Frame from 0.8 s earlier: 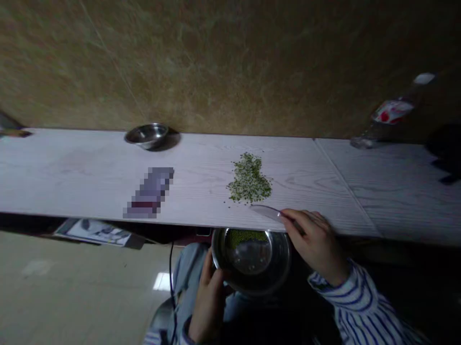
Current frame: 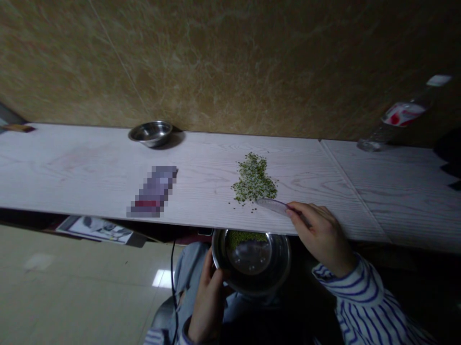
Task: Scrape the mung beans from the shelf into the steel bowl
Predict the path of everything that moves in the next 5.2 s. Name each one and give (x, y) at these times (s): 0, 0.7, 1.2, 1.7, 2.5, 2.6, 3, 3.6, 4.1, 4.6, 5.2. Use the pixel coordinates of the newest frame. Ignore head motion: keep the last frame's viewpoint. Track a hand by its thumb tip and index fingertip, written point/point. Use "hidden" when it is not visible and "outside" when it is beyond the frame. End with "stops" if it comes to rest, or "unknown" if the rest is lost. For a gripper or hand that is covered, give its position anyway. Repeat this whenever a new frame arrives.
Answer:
large steel bowl: (251, 260) (250, 259) (249, 259) (248, 260) (248, 260) (247, 260) (246, 259) (244, 259) (236, 254) (227, 253) (242, 257)
clear plastic scraper: (273, 206) (276, 208) (266, 212) (260, 209) (263, 205) (261, 204) (262, 204) (255, 204) (245, 201) (232, 205) (242, 222)
left hand: (228, 266)/(217, 241) (227, 265)/(216, 242) (225, 263)/(217, 241) (225, 264)/(216, 240) (224, 263)/(215, 241) (223, 264)/(214, 240) (221, 263)/(214, 241) (221, 264)/(212, 239) (213, 259)/(206, 238) (204, 258)/(197, 236) (217, 261)/(209, 237)
right hand: (291, 213)/(286, 208) (294, 215)/(289, 210) (284, 219)/(279, 215) (278, 215)/(273, 210) (281, 210)/(274, 206) (278, 210)/(272, 206) (278, 210)/(273, 205) (270, 209)/(265, 204) (258, 204)/(253, 201) (246, 205)/(241, 204) (258, 216)/(252, 214)

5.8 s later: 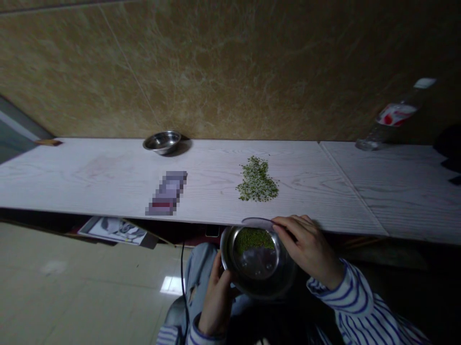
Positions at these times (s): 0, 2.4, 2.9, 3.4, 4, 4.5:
large steel bowl: (258, 260) hidden (258, 250) stops
clear plastic scraper: (258, 224) (274, 162) (279, 160) (279, 158) (272, 163) (271, 170)
right hand: (277, 227)/(271, 224) (283, 165)/(283, 164) (288, 162)/(286, 161) (287, 156)/(284, 155) (279, 163)/(277, 162) (277, 169)/(276, 167)

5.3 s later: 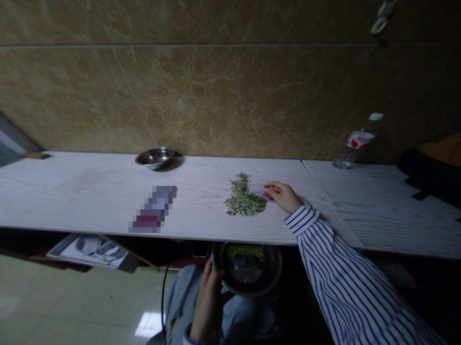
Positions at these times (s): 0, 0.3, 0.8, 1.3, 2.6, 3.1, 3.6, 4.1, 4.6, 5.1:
clear plastic scraper: (259, 190) (259, 191) (259, 194) (259, 197) (258, 204) (258, 203) (256, 204) (257, 205) (252, 216) (254, 220)
right hand: (265, 190)/(264, 188) (264, 191)/(263, 190) (264, 194)/(263, 192) (264, 196)/(263, 195) (263, 202)/(263, 200) (264, 202)/(264, 200) (263, 203)/(262, 200) (265, 205)/(263, 202) (265, 215)/(261, 212) (270, 221)/(264, 218)

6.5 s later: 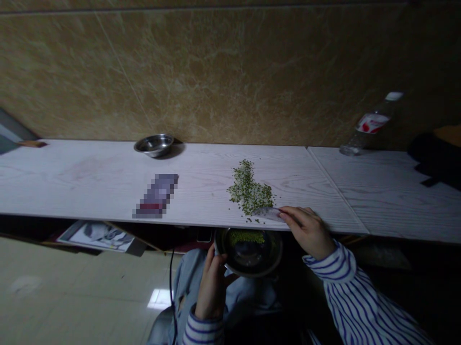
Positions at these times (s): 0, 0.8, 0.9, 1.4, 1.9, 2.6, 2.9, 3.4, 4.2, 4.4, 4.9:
clear plastic scraper: (268, 213) (259, 219) (258, 222) (264, 215) (263, 211) (253, 211) (262, 211) (265, 211) (246, 216) (249, 214) (256, 205)
right hand: (283, 214)/(277, 211) (275, 220)/(270, 217) (275, 222)/(269, 219) (280, 217)/(275, 213) (277, 214)/(274, 210) (268, 214)/(264, 209) (277, 215)/(274, 211) (279, 213)/(274, 210) (263, 217)/(256, 214) (265, 217)/(260, 214) (270, 209)/(265, 206)

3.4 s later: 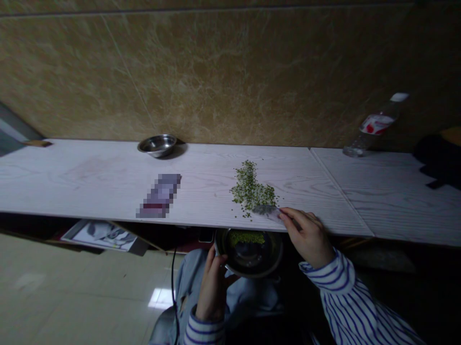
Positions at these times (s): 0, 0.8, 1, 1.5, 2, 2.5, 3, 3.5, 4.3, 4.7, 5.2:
clear plastic scraper: (268, 212) (249, 218) (252, 215) (259, 207) (255, 206) (247, 206) (237, 204) (234, 211) (265, 208) (263, 214) (247, 218)
right hand: (283, 215)/(277, 211) (266, 219)/(259, 215) (269, 218)/(263, 215) (273, 211)/(268, 207) (270, 211)/(265, 206) (262, 209)/(257, 205) (250, 205)/(246, 202) (246, 208)/(242, 206) (279, 209)/(275, 205) (278, 214)/(273, 210) (262, 217)/(256, 214)

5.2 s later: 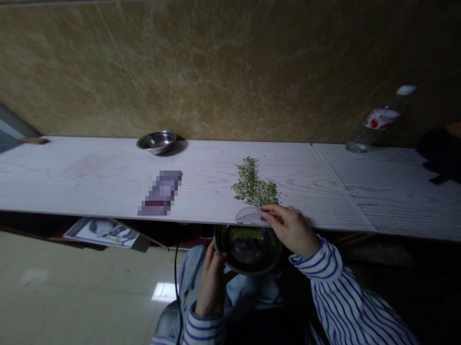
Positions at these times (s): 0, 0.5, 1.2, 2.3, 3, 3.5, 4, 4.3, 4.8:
large steel bowl: (248, 248) (254, 251) (263, 254) (268, 254) (270, 255) (271, 256) (272, 256) (271, 256) (268, 255)
clear plastic scraper: (250, 215) (275, 209) (261, 194) (290, 198) (296, 207) (296, 214) (294, 217) (291, 219) (296, 214)
left hand: (226, 250)/(222, 234) (232, 252)/(227, 235) (239, 249)/(233, 235) (242, 252)/(237, 235) (245, 253)/(239, 236) (246, 253)/(242, 237) (247, 255)/(242, 238) (247, 256)/(241, 238) (244, 254)/(239, 238)
right hand: (265, 213)/(259, 211) (288, 211)/(283, 206) (274, 193)/(269, 191) (303, 199)/(299, 195) (311, 210)/(307, 206) (312, 217)/(308, 213) (311, 220)/(307, 216) (308, 221)/(304, 217) (313, 217)/(309, 213)

